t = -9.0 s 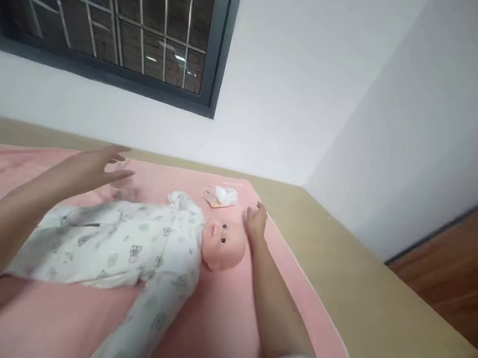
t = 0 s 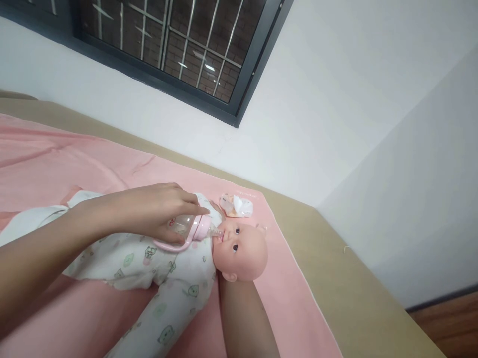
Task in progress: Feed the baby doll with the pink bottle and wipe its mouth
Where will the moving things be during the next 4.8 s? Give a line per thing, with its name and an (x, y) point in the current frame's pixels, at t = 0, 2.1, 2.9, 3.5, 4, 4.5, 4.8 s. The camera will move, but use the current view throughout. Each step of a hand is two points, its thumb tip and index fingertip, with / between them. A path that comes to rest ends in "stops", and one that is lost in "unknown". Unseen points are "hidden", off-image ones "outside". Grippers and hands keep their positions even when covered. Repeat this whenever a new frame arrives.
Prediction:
baby doll in white printed onesie: hidden (168, 248) (185, 259) (198, 266) (195, 264) (187, 254) (169, 258)

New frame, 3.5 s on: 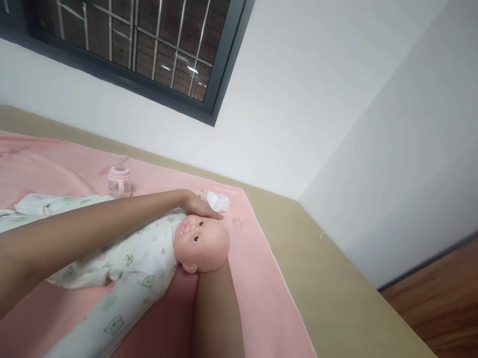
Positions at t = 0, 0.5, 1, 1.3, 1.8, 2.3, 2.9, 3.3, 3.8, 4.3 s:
baby doll in white printed onesie: (131, 249) (135, 250) (135, 243) (113, 248) stops
white tissue: (218, 202) (218, 202) (218, 202) (218, 202) (204, 199) (167, 221) (179, 232) (182, 235) (184, 233) (185, 227)
left hand: (224, 223)/(216, 232) (227, 228)/(226, 234) (223, 202)/(213, 209) (194, 187)/(188, 196) (185, 192)/(191, 181) (173, 222)/(175, 212) (187, 233)/(187, 235) (185, 235)/(189, 237) (181, 232)/(187, 235) (183, 226)/(187, 229)

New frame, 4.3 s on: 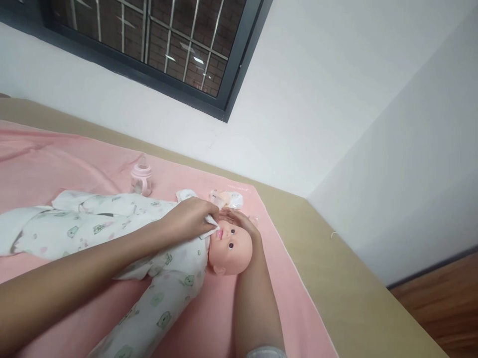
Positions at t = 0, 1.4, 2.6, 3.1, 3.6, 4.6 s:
left hand: (210, 225)/(213, 228) (221, 231)/(226, 234) (216, 234)/(218, 237) (214, 230)/(217, 234) (215, 223)/(220, 227) (224, 228)/(224, 231)

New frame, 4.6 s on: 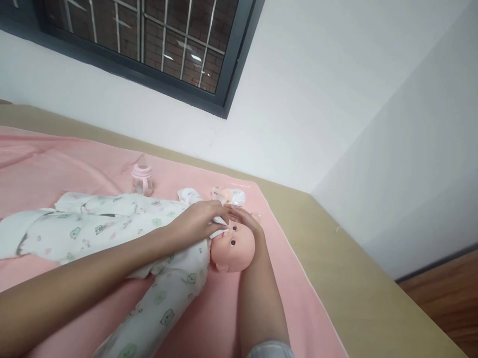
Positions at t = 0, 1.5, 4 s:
white tissue: (220, 226) (224, 185) (224, 185)
clear bottle cap: (256, 217) hidden (261, 208)
left hand: (225, 226)/(226, 229) (180, 149)/(178, 142) (154, 171)/(151, 160)
right hand: (229, 208)/(225, 206) (239, 193)/(233, 190) (255, 207)/(270, 201)

